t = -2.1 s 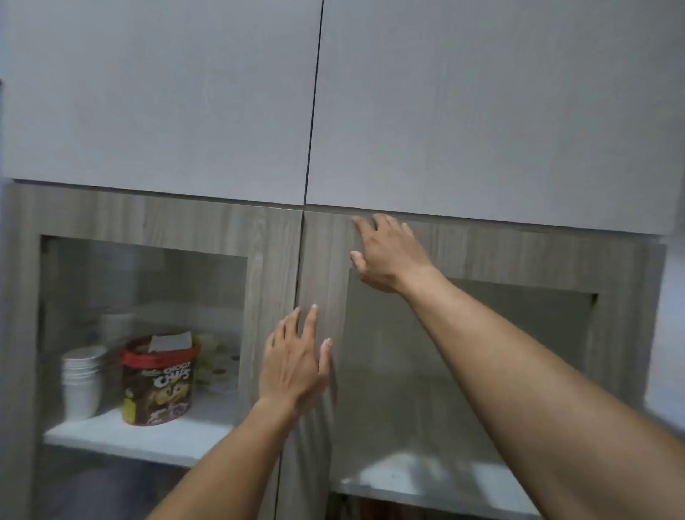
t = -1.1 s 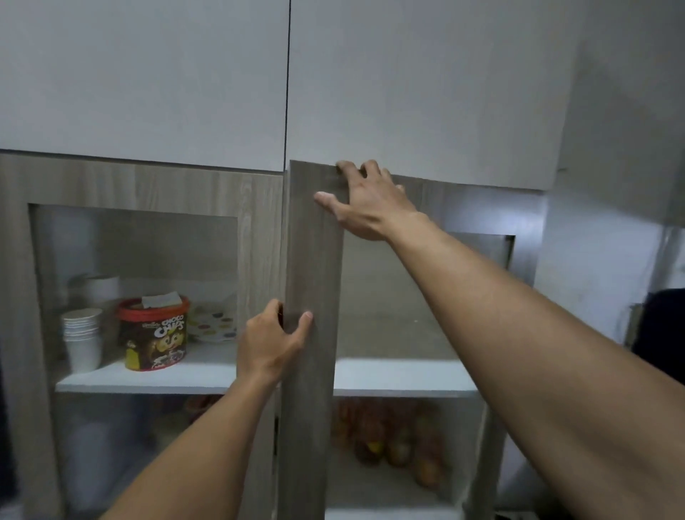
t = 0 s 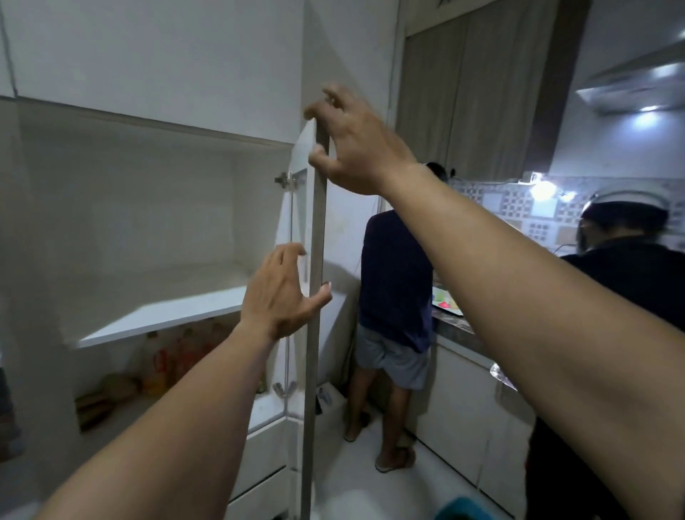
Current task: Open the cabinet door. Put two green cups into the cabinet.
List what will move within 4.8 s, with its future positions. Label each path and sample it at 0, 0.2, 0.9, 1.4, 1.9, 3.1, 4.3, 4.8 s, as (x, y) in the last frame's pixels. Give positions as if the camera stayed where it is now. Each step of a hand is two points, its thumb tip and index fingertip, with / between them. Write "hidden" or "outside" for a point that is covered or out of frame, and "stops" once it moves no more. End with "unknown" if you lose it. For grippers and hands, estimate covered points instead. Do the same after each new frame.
glass-panelled cabinet door: (304, 311) (322, 299) (355, 301) (361, 295) (364, 297) (349, 267) stops
left hand: (329, 283)/(306, 255) (384, 281)/(351, 225) (477, 267)/(435, 223) (488, 265)/(452, 223) (486, 257)/(455, 221) (206, 248)/(186, 219) unknown
right hand: (315, 150)/(312, 118) (380, 157)/(372, 124) (479, 195)/(480, 148) (489, 207)/(490, 165) (490, 206)/(492, 168) (244, 222)/(242, 187) outside outside

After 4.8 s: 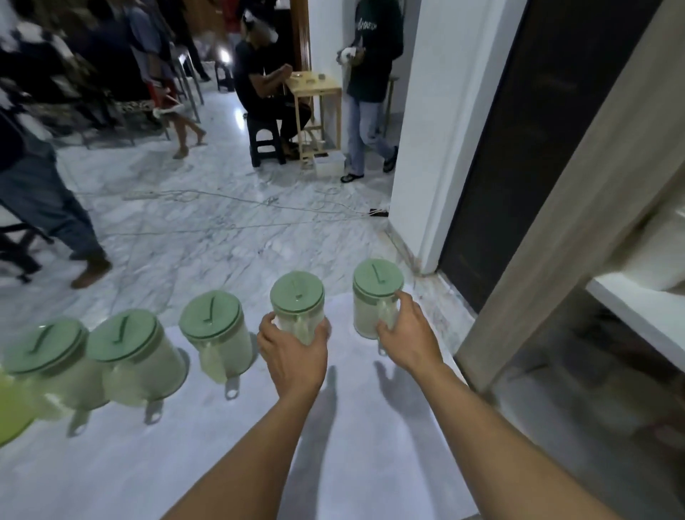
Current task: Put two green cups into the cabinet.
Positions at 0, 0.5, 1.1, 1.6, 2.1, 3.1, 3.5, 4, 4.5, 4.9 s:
green lidded cup: (377, 298) (378, 296) (393, 290) (549, 387) hidden hidden hidden hidden hidden hidden
green lidded cup: (298, 308) (300, 304) (308, 281) (295, 311) hidden hidden hidden hidden hidden hidden
left hand: (323, 322)/(276, 314) (316, 318)/(312, 325) (313, 280)/(314, 296) (321, 294)/(318, 318) unknown
right hand: (380, 321)/(397, 292) (369, 315)/(375, 315) (389, 301)/(392, 309) (549, 382)/(536, 408) unknown

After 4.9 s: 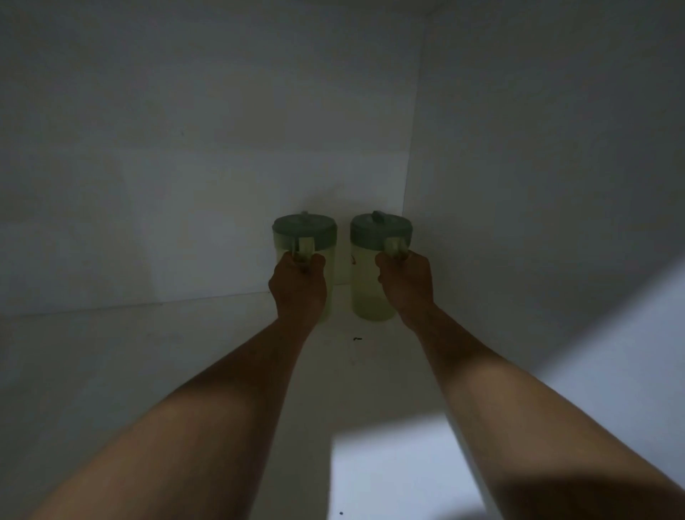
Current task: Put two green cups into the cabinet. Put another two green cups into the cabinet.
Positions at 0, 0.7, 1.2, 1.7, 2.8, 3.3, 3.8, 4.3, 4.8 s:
green lidded cup: (305, 265) (296, 276) stops
left hand: (318, 255)/(311, 263) (339, 262)/(275, 238) (198, 217)/(138, 85) unknown
right hand: (377, 259)/(377, 268) (392, 261)/(425, 226) (389, 231)/(456, 143) unknown

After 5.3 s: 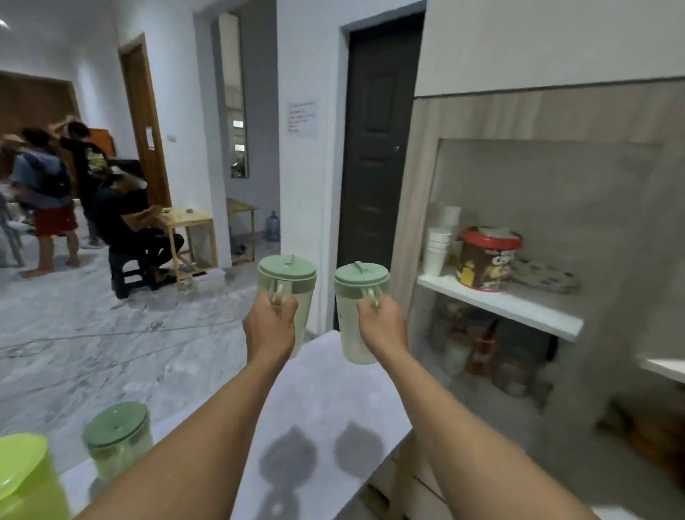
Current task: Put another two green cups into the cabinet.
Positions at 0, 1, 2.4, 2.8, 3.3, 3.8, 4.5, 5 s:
green lidded cup: (361, 311) outside outside outside outside outside outside outside
green lidded cup: (287, 302) outside outside outside outside outside outside outside
left hand: (287, 295)/(285, 307) outside outside outside outside outside outside outside
right hand: (365, 302)/(362, 306) outside outside outside outside outside outside outside

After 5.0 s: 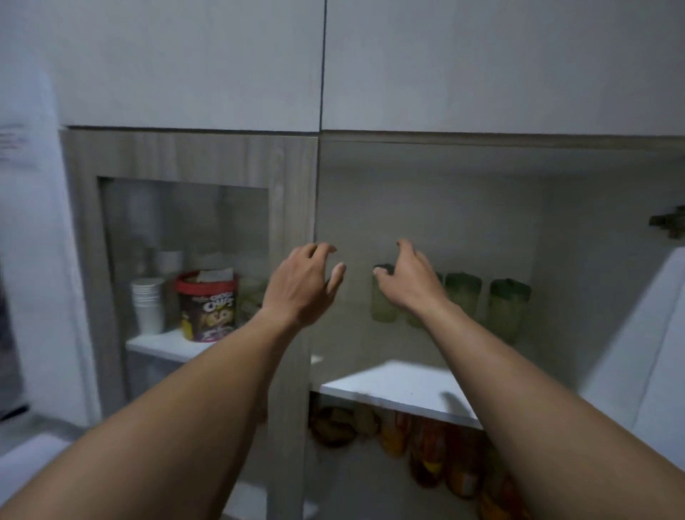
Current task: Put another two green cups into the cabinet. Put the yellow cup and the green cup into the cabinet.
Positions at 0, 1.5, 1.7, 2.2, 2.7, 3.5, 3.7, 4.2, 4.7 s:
green lidded cup: hidden hidden hidden outside outside outside outside (63, 462) (403, 402)
large yellow lidded cup: hidden hidden hidden hidden hidden hidden hidden outside (249, 381)

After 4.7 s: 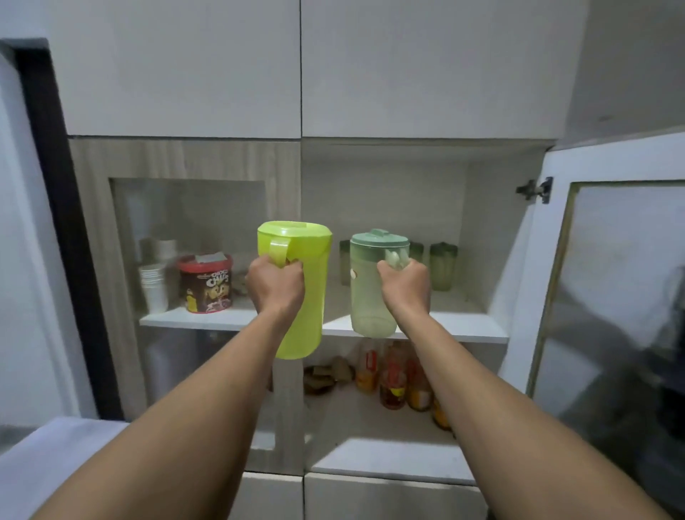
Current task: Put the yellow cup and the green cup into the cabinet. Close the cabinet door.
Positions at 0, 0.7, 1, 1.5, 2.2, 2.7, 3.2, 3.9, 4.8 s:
glass-panelled cabinet door: (615, 332) (615, 332) (615, 332) (615, 332) (615, 332) (615, 332) (615, 332) (615, 332) (665, 356)
green lidded cup: (378, 283) (415, 257) (414, 259) (410, 266) (408, 266) (407, 264) (407, 264) (407, 264) hidden
large yellow lidded cup: (294, 287) (348, 259) (354, 257) (367, 263) (368, 261) (365, 261) (365, 261) hidden hidden
left hand: (294, 265)/(295, 273) (352, 242)/(350, 248) (359, 244)/(357, 251) (369, 256)/(371, 259) (375, 255)/(370, 260) (381, 247)/(362, 239) (410, 240)/(399, 231) (637, 181)/(630, 164) outside
right hand: (384, 263)/(383, 273) (421, 246)/(419, 250) (419, 251)/(418, 256) (410, 263)/(410, 264) (405, 266)/(410, 269) (407, 268)/(425, 265) (438, 258)/(457, 248) outside outside

